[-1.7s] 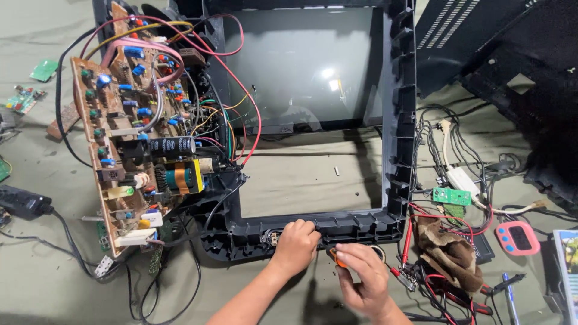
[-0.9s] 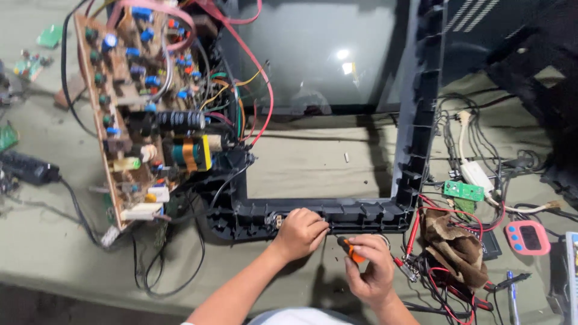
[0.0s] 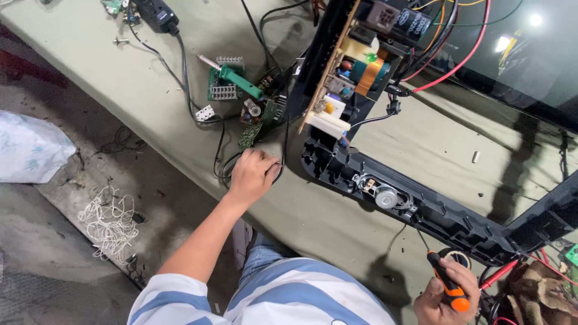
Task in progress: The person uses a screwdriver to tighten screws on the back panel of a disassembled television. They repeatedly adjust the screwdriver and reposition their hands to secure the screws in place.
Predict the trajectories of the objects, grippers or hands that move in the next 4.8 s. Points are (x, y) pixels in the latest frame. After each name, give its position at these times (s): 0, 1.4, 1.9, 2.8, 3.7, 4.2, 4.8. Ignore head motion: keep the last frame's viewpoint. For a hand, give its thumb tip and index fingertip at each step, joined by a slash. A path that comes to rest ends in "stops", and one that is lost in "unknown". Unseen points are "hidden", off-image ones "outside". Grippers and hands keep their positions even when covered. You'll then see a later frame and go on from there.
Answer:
orange and black screwdriver: (440, 269) (404, 285) (488, 282) (426, 285) (388, 243) (367, 224) (368, 223)
left hand: (277, 166)/(277, 162) (389, 265)/(399, 256) (364, 244)/(370, 243) (361, 220)/(362, 218) (346, 188)/(346, 175) stops
right hand: (439, 281)/(450, 273) (401, 281)/(401, 270) (476, 281)/(487, 268) (439, 312)/(437, 287) (382, 260)/(390, 254) (353, 240)/(362, 234) (354, 239)/(362, 234)

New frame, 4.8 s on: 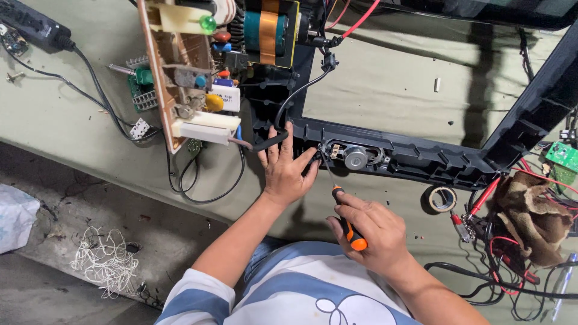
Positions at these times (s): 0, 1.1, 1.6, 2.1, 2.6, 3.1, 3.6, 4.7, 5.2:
orange and black screwdriver: (340, 198) (326, 194) (332, 195) (332, 196) (331, 194) (333, 194) (332, 190) (334, 209) (336, 186)
left hand: (316, 158)/(315, 150) (315, 158)/(315, 153) (317, 158)/(312, 153) (315, 158)/(311, 155) (315, 159)/(313, 151) (315, 159)/(313, 151) (316, 159)/(314, 152) (327, 172)/(332, 159) (327, 169)/(331, 162)
right hand: (331, 219)/(337, 211) (310, 218)/(322, 199) (317, 219)/(328, 199) (318, 220)/(329, 202) (320, 216)/(327, 201) (324, 212)/(331, 201) (328, 210)/(326, 197) (332, 214)/(334, 208) (324, 227)/(316, 205)

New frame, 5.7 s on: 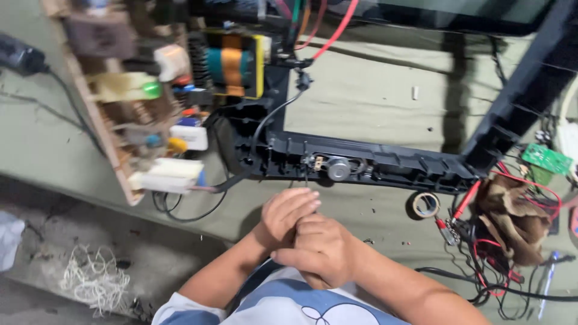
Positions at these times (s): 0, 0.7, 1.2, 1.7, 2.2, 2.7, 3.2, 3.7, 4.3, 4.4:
orange and black screwdriver: (309, 212) (315, 218) (316, 224) (319, 220) (317, 228) (315, 230) (313, 227) (308, 227) (306, 220) (306, 219)
left hand: (309, 215)/(317, 202) (328, 211)/(315, 203) (322, 221)/(328, 208) (321, 219)/(330, 204) (322, 227)/(324, 217) (314, 240)/(326, 216) (312, 238)/(325, 212) (312, 224)/(322, 209) (307, 211)/(318, 198) (307, 211)/(317, 198)
right hand: (297, 261)/(272, 256) (309, 257)/(322, 243) (308, 252)/(310, 242) (312, 247)/(305, 243) (305, 253)/(304, 248) (298, 275)/(296, 257) (296, 269)/(295, 254) (283, 261)/(288, 249) (301, 244)/(282, 244) (298, 244)/(280, 247)

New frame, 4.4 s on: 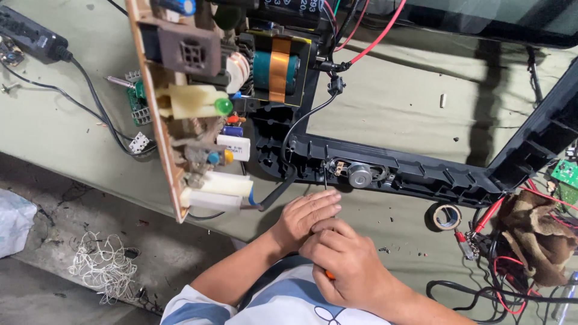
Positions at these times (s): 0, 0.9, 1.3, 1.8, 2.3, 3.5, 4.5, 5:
orange and black screwdriver: (328, 228) (339, 228) (335, 237) (338, 236) (337, 241) (341, 235) (335, 238) (336, 230)
left hand: (328, 219)/(339, 207) (344, 218)/(338, 207) (347, 226)/(339, 214) (332, 238)/(339, 220) (335, 264)/(337, 228) (337, 249)/(340, 228) (323, 218)/(329, 199) (316, 171)/(313, 173)
right hand: (321, 255)/(302, 257) (324, 271)/(348, 264) (323, 277)/(330, 265) (328, 270)/(343, 267) (336, 270)/(332, 268) (346, 272)/(341, 273) (336, 279)/(333, 278) (328, 278)/(335, 275)

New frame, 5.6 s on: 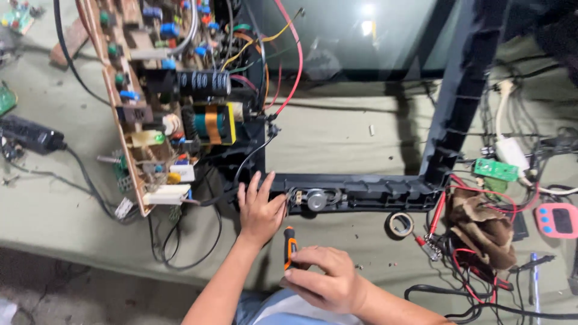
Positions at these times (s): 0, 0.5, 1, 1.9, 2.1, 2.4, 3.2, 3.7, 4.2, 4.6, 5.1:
orange and black screwdriver: (290, 240) (293, 232) (293, 231) (295, 233) (294, 230) (296, 231) (298, 232) (302, 228) (341, 236) (356, 243) (376, 248)
right hand: (285, 283)/(288, 273) (288, 268)/(289, 264) (289, 267)/(292, 263) (294, 263)/(293, 262) (302, 259)/(296, 256) (299, 261)/(294, 261) (296, 267)/(297, 260) (305, 256)/(310, 240) (355, 266)/(361, 248) (369, 266)/(377, 252) (391, 267)/(401, 250)

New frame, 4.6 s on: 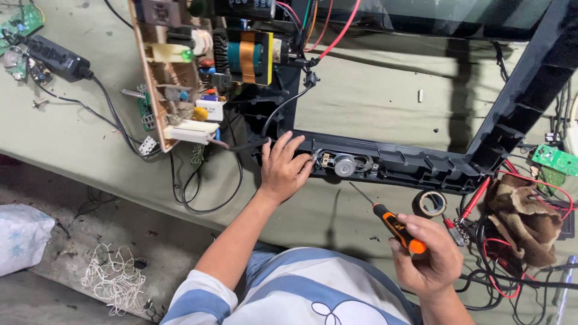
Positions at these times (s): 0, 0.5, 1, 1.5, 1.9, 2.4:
orange and black screwdriver: (385, 215) (406, 223) (401, 223) (371, 204) (354, 204) (358, 218)
left hand: (310, 158)/(307, 160) (312, 160)/(308, 161) (312, 159)/(308, 159) (314, 156)/(304, 162) (321, 182)/(316, 182) (369, 213)/(367, 215)
right hand: (396, 241)/(409, 228) (421, 246)/(436, 230) (410, 245)/(426, 230) (393, 220)/(408, 216) (378, 211)/(382, 204) (384, 225)/(383, 220)

